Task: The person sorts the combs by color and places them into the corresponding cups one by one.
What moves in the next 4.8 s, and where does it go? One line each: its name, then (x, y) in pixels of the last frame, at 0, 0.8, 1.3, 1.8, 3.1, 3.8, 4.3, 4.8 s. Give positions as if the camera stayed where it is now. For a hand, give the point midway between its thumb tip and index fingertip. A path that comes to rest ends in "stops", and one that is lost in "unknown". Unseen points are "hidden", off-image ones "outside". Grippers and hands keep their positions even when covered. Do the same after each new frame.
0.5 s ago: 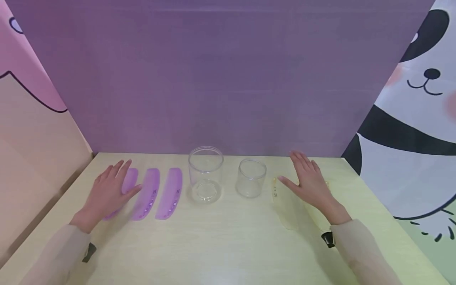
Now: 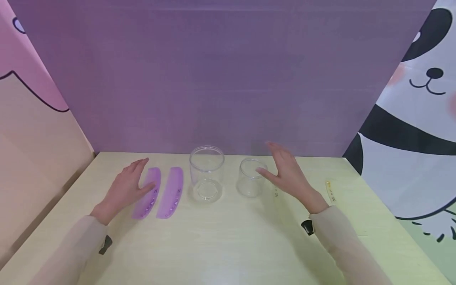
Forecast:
purple plastic comb: (172, 193) (172, 193) (172, 193) (172, 194) (171, 193) (169, 189) (165, 176) (164, 151)
left hand: (163, 170) (186, 177) (189, 179) (189, 181) (185, 180) (180, 175) (177, 164) (174, 139)
right hand: (270, 156) (236, 157) (229, 159) (226, 162) stops

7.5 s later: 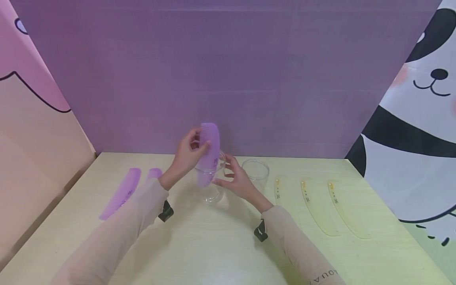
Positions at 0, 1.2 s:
purple plastic comb: (209, 154) (206, 164)

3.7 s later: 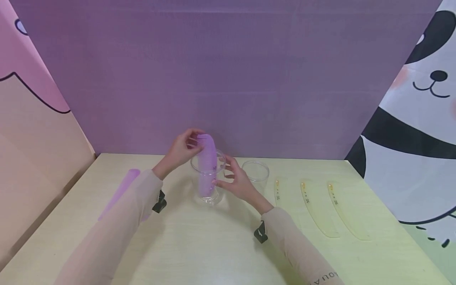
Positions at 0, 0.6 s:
left hand: (212, 141) (200, 141)

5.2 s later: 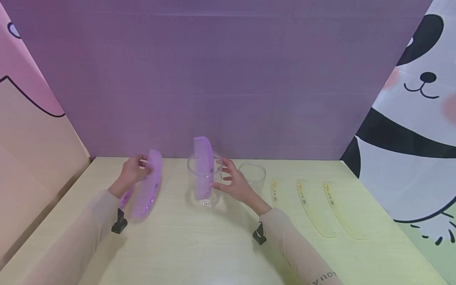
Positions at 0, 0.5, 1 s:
purple plastic comb: (148, 184) (153, 161) (161, 132)
left hand: (162, 164) (165, 141) (170, 115)

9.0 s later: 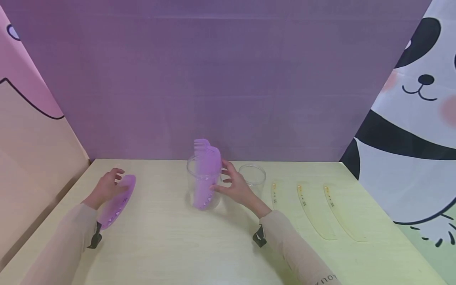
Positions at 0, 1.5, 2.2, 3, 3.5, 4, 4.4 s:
purple plastic comb: (118, 202) (119, 200) (118, 200) (125, 186) (136, 165) (149, 144) (163, 129)
left hand: (139, 178) (138, 182) (135, 179) (146, 165) (154, 147) (164, 130) (176, 117)

